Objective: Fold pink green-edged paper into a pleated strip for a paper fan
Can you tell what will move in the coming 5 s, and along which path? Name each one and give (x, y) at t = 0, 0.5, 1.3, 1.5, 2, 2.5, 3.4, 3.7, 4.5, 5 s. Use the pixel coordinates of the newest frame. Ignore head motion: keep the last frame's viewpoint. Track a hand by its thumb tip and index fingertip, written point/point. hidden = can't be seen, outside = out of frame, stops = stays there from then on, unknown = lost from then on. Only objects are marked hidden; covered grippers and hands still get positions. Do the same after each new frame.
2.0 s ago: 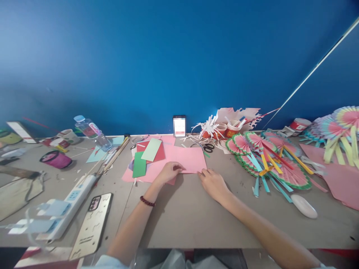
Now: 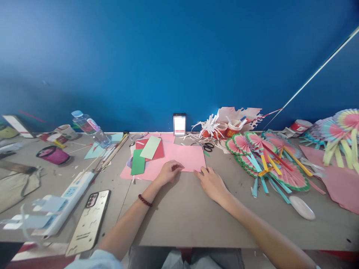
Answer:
left hand: (183, 167)/(184, 169) (183, 168)/(184, 169) (180, 169)/(184, 169) (182, 172)/(186, 171) (184, 171)/(185, 173) (184, 172)/(184, 175) (193, 186)/(192, 172) (193, 186)/(193, 173) (189, 184)/(189, 173) (184, 172)/(185, 172)
right hand: (203, 179)/(195, 171) (204, 180)/(195, 172) (204, 180)/(195, 172) (203, 180)/(195, 172) (201, 177)/(196, 172) (203, 179)/(197, 172) (201, 182)/(194, 171) (202, 181)/(194, 172) (203, 181)/(197, 173) (203, 172)/(200, 171)

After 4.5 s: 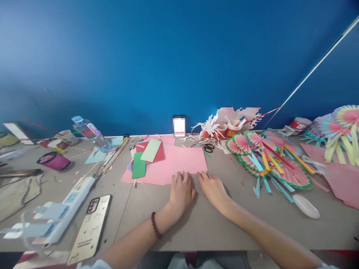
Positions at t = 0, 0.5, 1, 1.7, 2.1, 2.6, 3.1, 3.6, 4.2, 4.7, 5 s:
pink paper with green edges: (190, 160) (190, 160) (190, 160) (190, 159) (190, 159) (189, 160) (188, 161) (187, 161) (186, 162) (186, 162) (181, 164)
left hand: (191, 186)/(190, 174) (185, 174)/(186, 174) (185, 172)/(184, 174) (183, 171)/(184, 171) (182, 169)/(181, 173) (185, 172)/(186, 172) (184, 170)/(184, 174) (186, 172)/(187, 174) (188, 173)/(189, 175) (190, 176)/(189, 177) (190, 173)/(186, 183)
right hand: (205, 183)/(198, 174) (205, 173)/(201, 172) (203, 171)/(200, 173) (206, 169)/(203, 171) (204, 169)/(202, 171) (203, 170)/(201, 171) (202, 170)/(200, 172) (201, 172)/(199, 173) (200, 173)/(197, 175) (201, 172)/(198, 172) (197, 177)/(191, 175)

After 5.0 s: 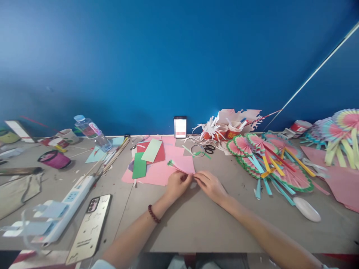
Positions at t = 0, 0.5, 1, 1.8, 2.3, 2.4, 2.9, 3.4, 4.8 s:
left hand: (191, 173)/(187, 183) (178, 169)/(180, 171) (178, 173)/(184, 174) (188, 174)/(188, 176) (186, 172)/(187, 174) (186, 172)/(187, 175) (186, 172)/(187, 174) (188, 173)/(189, 174) (188, 176)/(189, 177)
right hand: (198, 178)/(192, 176) (198, 181)/(191, 178) (199, 177)/(194, 172) (201, 172)/(201, 175) (203, 172)/(200, 174) (204, 171)/(201, 173) stops

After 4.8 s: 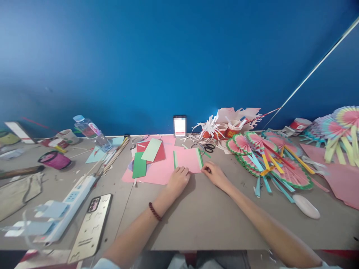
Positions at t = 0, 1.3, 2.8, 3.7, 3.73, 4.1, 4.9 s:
left hand: (188, 175)/(188, 176) (183, 176)/(189, 172) (181, 171)/(182, 172) (182, 177)/(183, 178) (183, 177)/(183, 178) (184, 181)/(185, 173) (183, 171)/(183, 172)
right hand: (203, 170)/(203, 172) (205, 181)/(195, 174) (207, 181)/(199, 173) (206, 182)/(197, 174) (206, 182)/(197, 174) (206, 182)/(199, 174) (202, 172)/(200, 173)

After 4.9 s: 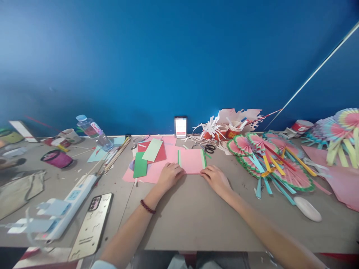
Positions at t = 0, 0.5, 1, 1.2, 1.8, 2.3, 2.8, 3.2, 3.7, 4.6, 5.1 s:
left hand: (184, 172)/(183, 173) (182, 167)/(183, 168) (184, 169)/(185, 169) (186, 171)/(187, 171) (192, 175)/(191, 178) (193, 176)/(193, 178) (192, 174)/(192, 173) (187, 169)/(187, 164) (186, 170)/(187, 164) (197, 186)/(199, 179) (190, 176)/(195, 172)
right hand: (202, 173)/(200, 174) (204, 170)/(202, 171) (205, 168)/(202, 170) (203, 169)/(201, 171) (197, 176)/(196, 177) (196, 177)/(195, 180) (198, 175)/(196, 176) (200, 173)/(199, 174) (200, 174)/(198, 175) (209, 166)/(208, 166) (199, 170)/(199, 171)

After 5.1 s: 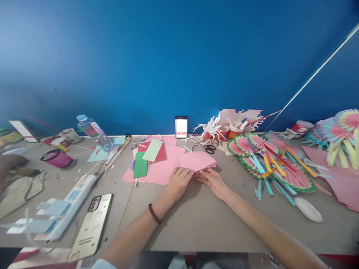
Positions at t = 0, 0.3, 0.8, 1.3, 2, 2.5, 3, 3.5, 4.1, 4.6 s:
left hand: (190, 176)/(195, 173) (190, 175)/(193, 169) (185, 173)/(187, 173) (183, 172)/(186, 173) (183, 168)/(186, 171) (188, 171)/(188, 173) (188, 172)/(188, 173) (187, 172)/(187, 173) (181, 170)/(186, 171) (181, 170)/(186, 172)
right hand: (199, 170)/(200, 172) (195, 175)/(196, 176) (204, 172)/(200, 168) (205, 170)/(203, 172) (205, 167)/(204, 170) (205, 168)/(205, 170) (204, 168)/(206, 171) (205, 169)/(204, 172) (204, 170)/(201, 171) (206, 176)/(201, 175)

